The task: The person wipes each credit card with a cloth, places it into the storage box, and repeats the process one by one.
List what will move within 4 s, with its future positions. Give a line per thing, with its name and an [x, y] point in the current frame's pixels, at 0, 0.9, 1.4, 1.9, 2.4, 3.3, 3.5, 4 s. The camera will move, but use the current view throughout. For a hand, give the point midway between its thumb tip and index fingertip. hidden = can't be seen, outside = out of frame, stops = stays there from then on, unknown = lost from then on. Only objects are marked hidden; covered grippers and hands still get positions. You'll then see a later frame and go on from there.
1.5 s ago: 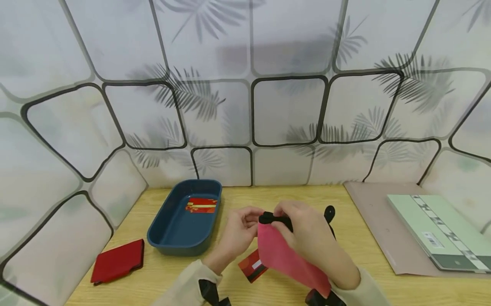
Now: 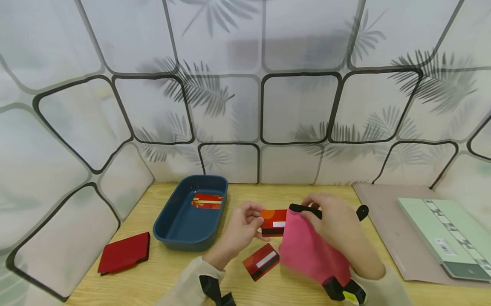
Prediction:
pink cloth with black handle: [310, 245] [326, 242] [301, 251] [289, 254] [290, 252] [324, 242] [329, 239] [319, 251]
red credit card: [275, 223] [273, 211] [273, 214] [272, 213] [265, 216] [274, 217] [272, 215] [279, 217]
left hand: [265, 215] [258, 207] [265, 209] [269, 214] [265, 215] [256, 211] [255, 210] [265, 209]
right hand: [301, 210] [316, 208] [286, 219] [276, 219] [282, 217] [314, 206] [320, 204] [304, 215]

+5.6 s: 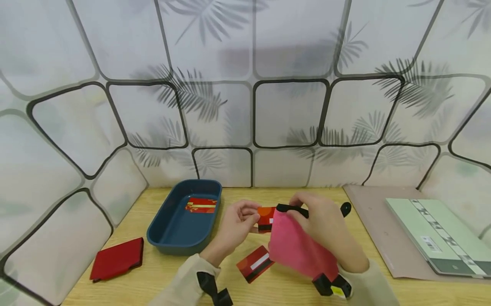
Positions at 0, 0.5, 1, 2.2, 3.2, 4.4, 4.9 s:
pink cloth with black handle: [299, 245] [307, 241] [319, 236] [288, 253] [306, 244] [320, 237] [320, 237]
red credit card: [266, 218] [270, 216] [268, 211] [267, 213] [269, 219] [266, 216] [265, 206]
left hand: [261, 212] [257, 210] [251, 206] [265, 215] [258, 213] [251, 210] [253, 218]
right hand: [288, 209] [299, 204] [310, 200] [273, 219] [294, 210] [310, 202] [310, 202]

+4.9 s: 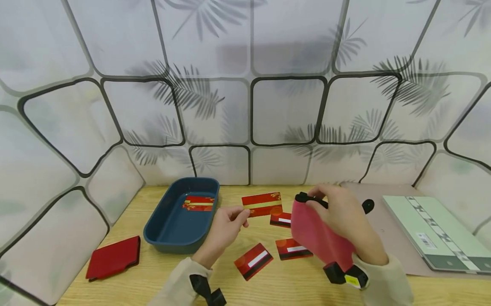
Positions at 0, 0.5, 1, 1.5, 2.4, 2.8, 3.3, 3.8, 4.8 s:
pink cloth with black handle: [318, 235] [308, 244] [287, 256] [282, 250] [282, 250] [295, 242] [309, 236] [322, 232] [287, 254]
red credit card: [262, 204] [261, 203] [264, 212] [263, 209] [258, 215] [264, 214] [267, 210] [267, 207] [264, 214]
left hand: [250, 216] [251, 215] [259, 220] [263, 219] [259, 225] [256, 218] [252, 216] [252, 215] [266, 226]
right hand: [308, 200] [294, 211] [270, 224] [268, 215] [271, 214] [285, 205] [300, 198] [309, 199] [270, 222]

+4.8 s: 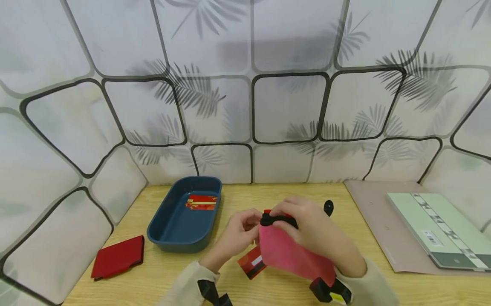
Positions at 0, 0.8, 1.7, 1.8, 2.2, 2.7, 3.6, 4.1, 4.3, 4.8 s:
pink cloth with black handle: [290, 252] [300, 244] [320, 236] [322, 238] [314, 251] [292, 247] [292, 242] [301, 238] [305, 235] [321, 240]
left hand: [268, 224] [261, 222] [256, 215] [256, 212] [257, 209] [262, 216] [261, 218] [251, 214] stops
right hand: [273, 220] [284, 208] [308, 198] [308, 202] [296, 220] [277, 215] [281, 208] [292, 202] [298, 199] [306, 207]

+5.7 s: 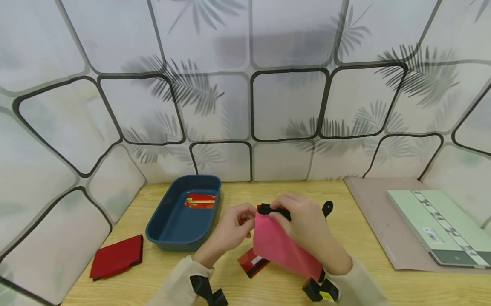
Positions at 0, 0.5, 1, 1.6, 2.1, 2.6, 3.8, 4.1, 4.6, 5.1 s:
pink cloth with black handle: [281, 243] [295, 236] [309, 230] [307, 228] [305, 229] [305, 229] [329, 221] [331, 221] [328, 221] [325, 222]
red credit card: [262, 208] [261, 210] [252, 205] [204, 182] [197, 196] [201, 200] [193, 206] stops
red credit card: [284, 220] [284, 220] [284, 220] [284, 220] [284, 220] [284, 220] [284, 220] [284, 220] [284, 220] [291, 211]
left hand: [260, 220] [251, 216] [234, 210] [191, 189] [186, 194] [190, 196] [242, 191] [260, 197] [274, 210] [279, 210]
right hand: [271, 211] [286, 202] [299, 195] [301, 193] [296, 194] [297, 195] [325, 183] [327, 183] [322, 186] [320, 186]

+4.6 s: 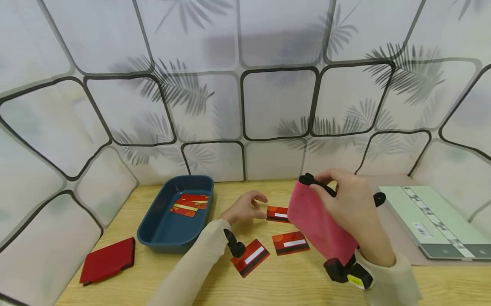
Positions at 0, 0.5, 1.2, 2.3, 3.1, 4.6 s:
pink cloth with black handle: [318, 219] [316, 220] [313, 221] [301, 238] [294, 238] [320, 229]
red credit card: [279, 214] [278, 212] [276, 207] [282, 198] hidden [279, 210]
left hand: [267, 209] [272, 209] [269, 211] [269, 202] [271, 210] [259, 201]
right hand: [313, 184] [310, 185] [307, 186] [283, 207] [282, 205] [307, 193]

